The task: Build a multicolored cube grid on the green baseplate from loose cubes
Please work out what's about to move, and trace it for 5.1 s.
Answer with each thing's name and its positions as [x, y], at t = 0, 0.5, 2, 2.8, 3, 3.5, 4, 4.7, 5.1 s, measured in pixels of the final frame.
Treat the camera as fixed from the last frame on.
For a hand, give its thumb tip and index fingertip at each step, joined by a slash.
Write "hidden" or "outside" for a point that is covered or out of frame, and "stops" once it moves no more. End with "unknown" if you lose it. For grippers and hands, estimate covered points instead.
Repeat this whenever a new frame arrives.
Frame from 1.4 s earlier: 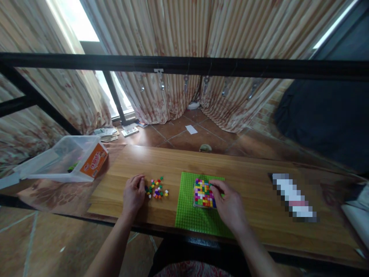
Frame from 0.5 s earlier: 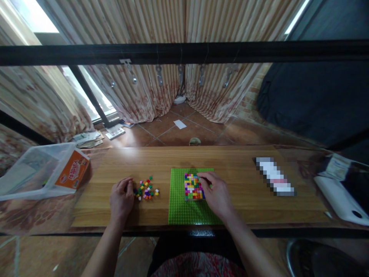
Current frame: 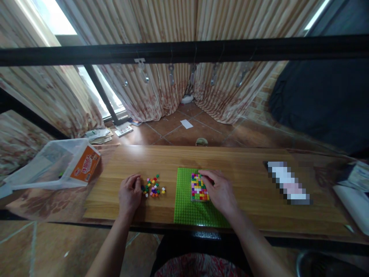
left hand: [139, 179]/[142, 178] [140, 179]/[142, 177] [139, 179]/[142, 178] [192, 169]/[195, 170] [197, 171]/[200, 173] [196, 172]/[200, 176] [196, 171]/[198, 173] [196, 173]/[199, 175] [194, 174]/[199, 175]
right hand: [204, 177]/[197, 173] [198, 175]/[191, 169] [196, 174]/[193, 167] [222, 176]/[217, 174] [220, 178]/[215, 176] [212, 182]/[210, 178] stops

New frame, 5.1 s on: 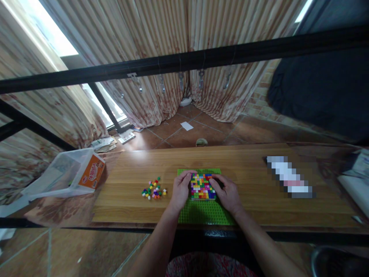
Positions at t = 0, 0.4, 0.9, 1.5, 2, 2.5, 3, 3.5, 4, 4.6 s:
small white cube: [165, 190] [165, 190] [165, 190] hidden hidden hidden [192, 175] [193, 176] hidden hidden
right hand: [210, 181]/[210, 178] [211, 181]/[210, 179] [183, 178]/[178, 178] [166, 189]/[164, 192] [164, 187]/[163, 189] [181, 175]/[177, 175] [196, 175]/[194, 176] [196, 176]/[194, 174] [197, 175]/[193, 167] [202, 170]/[199, 166]

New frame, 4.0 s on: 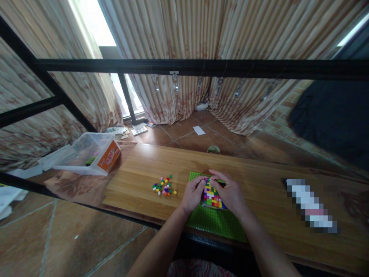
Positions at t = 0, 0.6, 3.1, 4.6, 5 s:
small yellow cube: [175, 192] [175, 192] [193, 183] [212, 181] [211, 182]
right hand: [213, 181]/[209, 172] [219, 176]/[215, 172] [198, 186]/[192, 186] [216, 183]/[211, 184] [217, 184]/[212, 183]

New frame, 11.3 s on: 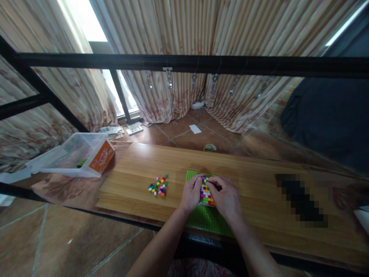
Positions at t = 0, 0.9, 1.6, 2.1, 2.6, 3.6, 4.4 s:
small white cube: hidden hidden hidden hidden hidden [193, 178] [208, 179]
right hand: [209, 182]/[207, 183] [210, 179]/[209, 180] [215, 174]/[213, 176] [209, 178]/[208, 180] [174, 184]/[170, 185] [194, 179]/[190, 179] [211, 178]/[206, 179]

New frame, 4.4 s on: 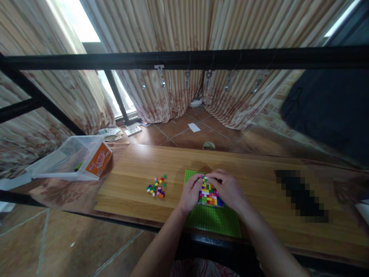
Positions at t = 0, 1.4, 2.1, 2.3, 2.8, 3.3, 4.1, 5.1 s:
left hand: [202, 180]/[206, 179] [201, 180]/[206, 178] [200, 178]/[205, 176] [200, 177]/[205, 176] [201, 177]/[205, 176] [168, 178]/[168, 176] [154, 198]/[153, 197] [186, 195]/[187, 196]
right hand: [209, 178]/[204, 179] [210, 176]/[205, 177] [204, 173]/[202, 178] [202, 172]/[201, 178] [212, 172]/[206, 178] [223, 180]/[215, 179] stops

